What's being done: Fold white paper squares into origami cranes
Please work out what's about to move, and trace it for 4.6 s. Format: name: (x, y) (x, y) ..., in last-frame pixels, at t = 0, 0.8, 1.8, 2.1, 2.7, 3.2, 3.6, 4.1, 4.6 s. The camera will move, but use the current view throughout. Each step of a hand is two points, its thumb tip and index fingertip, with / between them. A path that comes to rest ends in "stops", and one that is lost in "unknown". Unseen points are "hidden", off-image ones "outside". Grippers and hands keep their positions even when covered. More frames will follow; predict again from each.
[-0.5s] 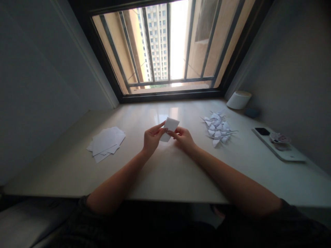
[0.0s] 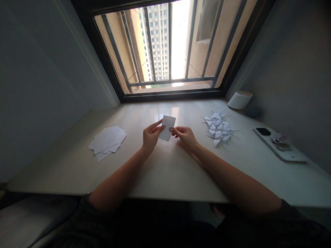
white folded paper square: (167, 128) (173, 124) (170, 126) (169, 126) (170, 131) (169, 123) (170, 123) (164, 129) (167, 125)
left hand: (166, 127)/(162, 119) (166, 126)/(166, 122) (170, 131)/(169, 133) (170, 130)/(169, 132) (169, 132)/(166, 134) (167, 129)/(166, 128) (166, 128)/(166, 130) (145, 116)/(146, 117) (166, 128)/(165, 131)
right hand: (171, 129)/(171, 134) (174, 126)/(177, 133) (180, 121)/(180, 127) (182, 121)/(181, 125) (174, 127)/(174, 129) (170, 131)/(173, 133) (168, 134)/(168, 135) (165, 140)/(166, 141) (167, 135)/(167, 136)

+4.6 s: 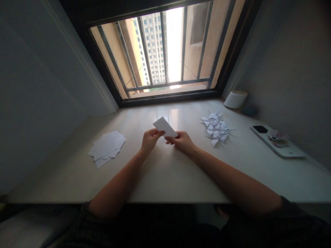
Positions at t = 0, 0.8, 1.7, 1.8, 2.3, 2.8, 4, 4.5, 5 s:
left hand: (165, 131)/(164, 134) (150, 122)/(151, 129) (159, 128)/(158, 135) (157, 127)/(157, 133) (164, 131)/(158, 123) (162, 131)/(158, 123) (160, 129)/(159, 133) (163, 129)/(164, 132) (163, 129)/(165, 131)
right hand: (165, 138)/(166, 139) (164, 138)/(167, 142) (176, 125)/(176, 126) (177, 125)/(178, 122) (177, 125)/(179, 120) (172, 129)/(176, 120) (173, 128)/(177, 122) stops

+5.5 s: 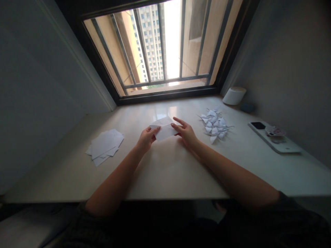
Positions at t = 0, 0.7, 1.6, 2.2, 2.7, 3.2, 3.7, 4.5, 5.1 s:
left hand: (161, 128)/(160, 126) (161, 127)/(161, 126) (161, 130)/(162, 127) (164, 131)/(165, 130) (165, 133)/(163, 124) (164, 130)/(162, 124) (159, 127)/(158, 123) stops
right hand: (172, 125)/(173, 118) (172, 126)/(172, 119) (174, 124)/(173, 119) (172, 125)/(171, 122) (173, 124)/(172, 121) (177, 119)/(173, 120) (170, 127)/(177, 117) (168, 130)/(173, 117) (168, 131)/(171, 118)

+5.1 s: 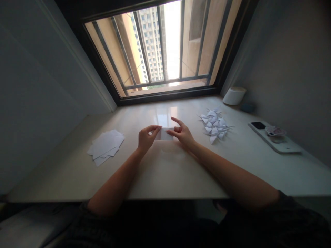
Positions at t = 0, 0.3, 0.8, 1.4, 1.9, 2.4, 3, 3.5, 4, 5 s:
left hand: (160, 129)/(161, 128) (160, 129)/(162, 127) (167, 132)/(165, 125) (162, 129)/(162, 126) (161, 128)/(162, 126) (161, 128)/(162, 128) (161, 128)/(163, 128) (161, 127)/(162, 126) (164, 131)/(164, 131) (165, 131)/(165, 128)
right hand: (168, 131)/(171, 118) (169, 130)/(172, 117) (168, 130)/(172, 117) (168, 129)/(168, 123) (165, 134)/(163, 125) (163, 137)/(163, 124) (164, 136)/(161, 130) (168, 130)/(168, 127) (169, 127)/(172, 119) (169, 129)/(167, 124)

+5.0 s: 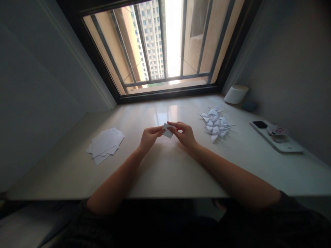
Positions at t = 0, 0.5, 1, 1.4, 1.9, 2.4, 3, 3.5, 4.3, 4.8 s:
white folded paper square: (168, 130) (168, 130) (168, 129) (168, 130) (168, 129) (167, 128) (166, 131) (168, 130) (169, 130) (162, 122)
left hand: (166, 130)/(165, 126) (168, 132)/(167, 130) (166, 131)/(167, 129) (166, 131)/(167, 129) (167, 131)/(166, 127) (166, 131)/(166, 128) (167, 131)/(167, 133) (165, 132)/(163, 137) (170, 135)/(168, 143) (163, 127)/(165, 133)
right hand: (170, 128)/(167, 123) (170, 127)/(167, 123) (168, 129)/(170, 131) (168, 129)/(171, 132) (170, 127)/(169, 129) (171, 125)/(170, 129) (170, 126)/(169, 132) (172, 125)/(172, 130) (172, 125)/(172, 129) (169, 126)/(168, 127)

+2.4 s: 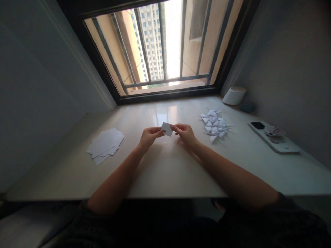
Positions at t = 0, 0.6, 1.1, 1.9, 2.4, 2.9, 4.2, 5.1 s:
white folded paper square: (167, 129) (166, 132) (168, 131) (169, 131) (162, 123) (164, 124) (162, 122) (165, 123)
left hand: (166, 131)/(165, 129) (167, 132)/(167, 134) (165, 133)/(163, 138) (170, 135)/(168, 143) (163, 128)/(165, 134) (165, 129)/(165, 138) (163, 127)/(164, 135) (165, 130)/(164, 134)
right hand: (171, 125)/(170, 129) (170, 127)/(169, 132) (172, 126)/(171, 130) (172, 125)/(171, 129) (169, 127)/(168, 128) (167, 130)/(168, 133) (170, 126)/(168, 130) (166, 131)/(168, 134)

